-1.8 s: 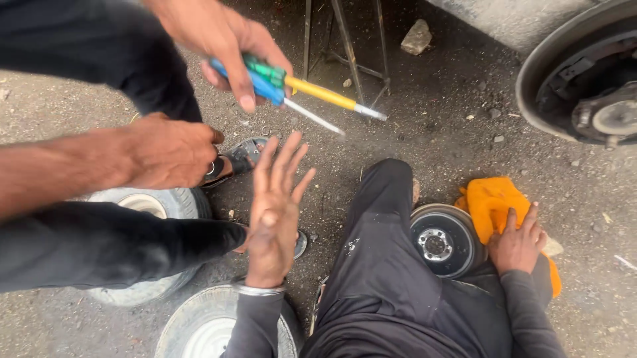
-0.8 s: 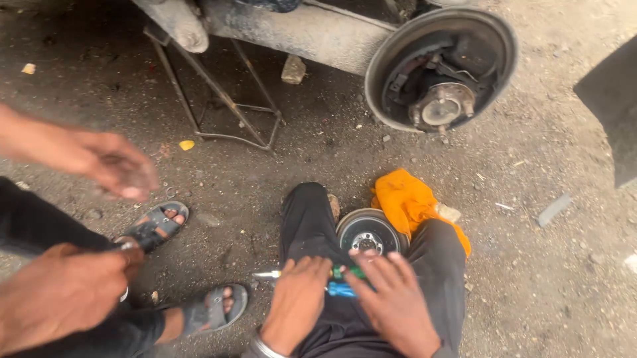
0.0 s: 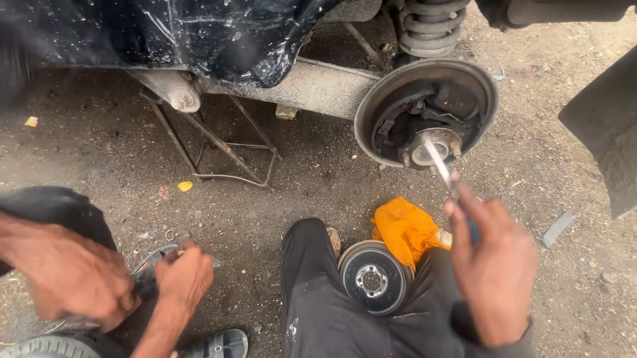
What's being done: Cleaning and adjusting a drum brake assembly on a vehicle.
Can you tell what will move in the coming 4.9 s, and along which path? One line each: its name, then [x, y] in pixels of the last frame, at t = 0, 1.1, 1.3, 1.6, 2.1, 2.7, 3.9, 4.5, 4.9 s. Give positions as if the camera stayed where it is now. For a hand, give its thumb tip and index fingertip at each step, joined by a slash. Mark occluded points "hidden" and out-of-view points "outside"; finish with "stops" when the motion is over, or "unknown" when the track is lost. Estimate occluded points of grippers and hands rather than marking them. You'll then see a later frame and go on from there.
blue-handled screwdriver: [456, 194] [466, 150] [474, 145] [489, 144] [473, 137] [465, 156] [478, 122] [509, 96] [489, 76]
left hand: [175, 256]/[177, 260] [152, 281]/[162, 261] [151, 277]/[163, 262] [151, 275]/[163, 258] [151, 262]/[158, 253] [170, 286]/[172, 288] [154, 316]/[166, 302] [190, 333]/[182, 318] [200, 302]/[199, 302]
right hand: [448, 211]/[455, 183] [478, 160]/[478, 140] [482, 153]/[480, 134] [494, 149]/[494, 132] [483, 145]/[479, 127] [466, 166]/[470, 143] [524, 123]/[500, 102] [554, 81]/[519, 76] [519, 79]/[501, 69]

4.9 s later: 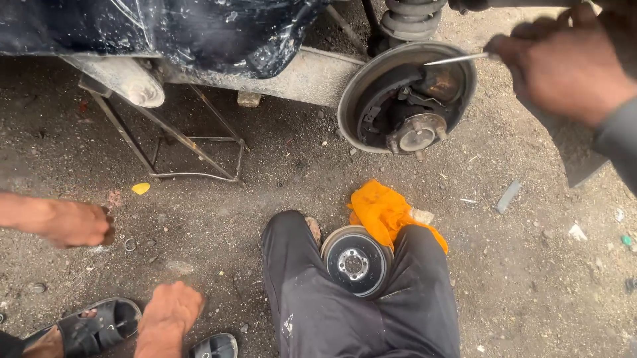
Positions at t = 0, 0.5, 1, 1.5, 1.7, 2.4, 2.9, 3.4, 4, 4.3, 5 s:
blue-handled screwdriver: [488, 55] [476, 86] [481, 90] [465, 64] [490, 84] [424, 195] [343, 166] [346, 140] [367, 183] [364, 181] [366, 175]
left hand: [190, 313]/[189, 313] [206, 342]/[204, 343] [218, 341]/[219, 339] [204, 345]/[203, 347] [208, 345]/[211, 344] [198, 323]/[198, 328] [213, 338]/[216, 341] [208, 336]/[212, 340] [200, 339]/[199, 333] [190, 343]/[188, 339] [179, 351]/[184, 323]
right hand: [515, 57]/[494, 47] [478, 82]/[479, 82] [481, 89]/[482, 92] [462, 70]/[478, 64] [490, 88]/[501, 100] [420, 188]/[415, 185] [339, 161]/[337, 148] [343, 146]/[345, 132] [363, 185]/[373, 160] [361, 181]/[367, 160] [362, 181]/[368, 156]

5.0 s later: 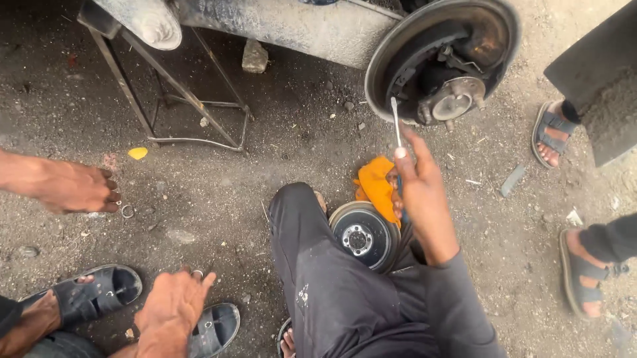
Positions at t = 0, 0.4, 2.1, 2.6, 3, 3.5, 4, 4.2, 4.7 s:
blue-handled screwdriver: [400, 151] [400, 156] [463, 107] [432, 113] [458, 110] [434, 114] [466, 103] [478, 110] [491, 106]
left hand: [181, 334]/[186, 306] [146, 309]/[156, 296] unknown
right hand: [397, 157]/[400, 132] [400, 148]/[394, 128] [453, 114]/[474, 99] [434, 127]/[443, 114] [451, 123]/[466, 102] [430, 127]/[439, 110] [460, 120]/[473, 102] [471, 123]/[486, 97] [488, 124]/[497, 101]

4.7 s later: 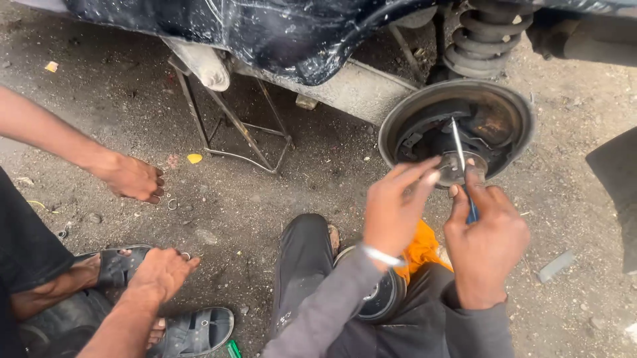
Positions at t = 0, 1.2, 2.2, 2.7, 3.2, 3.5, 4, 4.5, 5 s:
blue-handled screwdriver: [464, 173] [454, 157] [446, 156] [449, 165] [445, 164] [445, 165] [449, 162] [442, 158] [435, 156]
left hand: [432, 179]/[432, 161] [447, 136]/[442, 139] [446, 135]/[444, 140] [448, 141]/[443, 143] [444, 144]/[437, 142] [447, 145]/[439, 140] [444, 143]/[439, 140] [438, 143]/[436, 141] [430, 142]/[431, 142]
right hand: [458, 190]/[471, 170] [463, 182]/[458, 156] [458, 180]/[455, 157] [452, 186]/[454, 159] [448, 188]/[451, 161] [446, 188]/[451, 159] [452, 184]/[453, 161] [450, 181]/[449, 161] [439, 177]/[433, 153]

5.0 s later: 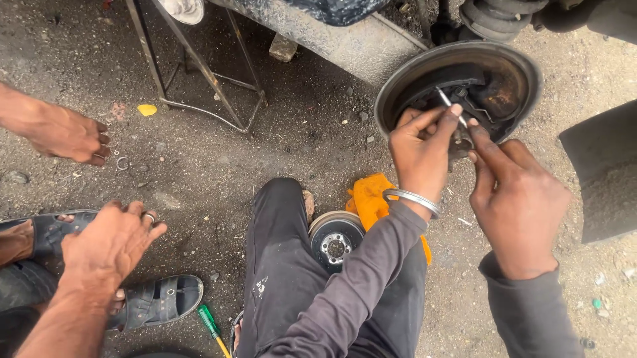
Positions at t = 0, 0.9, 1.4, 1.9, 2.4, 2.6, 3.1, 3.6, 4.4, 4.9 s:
blue-handled screwdriver: [469, 129] [468, 132] [440, 134] [448, 134] [444, 137] [443, 135] [441, 145] stops
left hand: [460, 113]/[457, 113] [454, 113]/[453, 113] [429, 115]/[430, 116] [440, 115]/[444, 119] [432, 118]/[439, 118] [432, 115]/[439, 117] [429, 125]/[434, 122] [428, 125]/[433, 121] [428, 122]/[436, 121] [433, 123]/[438, 121]
right hand: [478, 154]/[476, 126] [471, 156]/[470, 131] [454, 159]/[449, 139] [453, 156]/[453, 137] [450, 160]/[445, 135] [447, 159]/[446, 139] [442, 169]/[443, 145] [443, 167]/[441, 142] [445, 166]/[444, 144] [443, 168]/[445, 147]

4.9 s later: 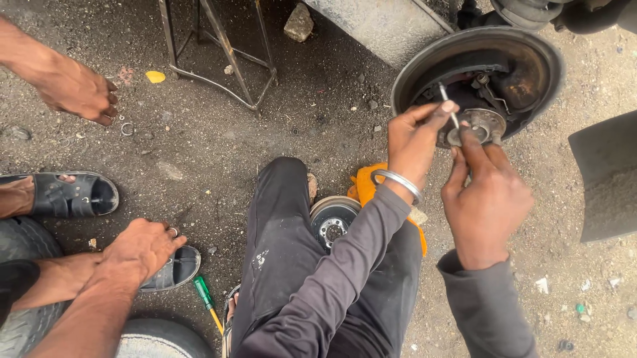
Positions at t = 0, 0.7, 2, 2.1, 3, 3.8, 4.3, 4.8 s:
blue-handled screwdriver: [459, 130] [445, 137] [445, 150] [443, 148] [454, 164] [455, 149] [420, 156] [403, 182]
left hand: [451, 109]/[455, 108] [438, 114]/[445, 116] [379, 167]/[381, 170] [364, 189]/[362, 192] [352, 211]/[351, 219] stops
right hand: [459, 154]/[463, 132] [444, 159]/[449, 132] [440, 155]/[452, 135] [438, 155]/[449, 136] [447, 174]/[453, 152] [463, 170]/[465, 153] [423, 168]/[422, 155] [403, 177]/[400, 170]

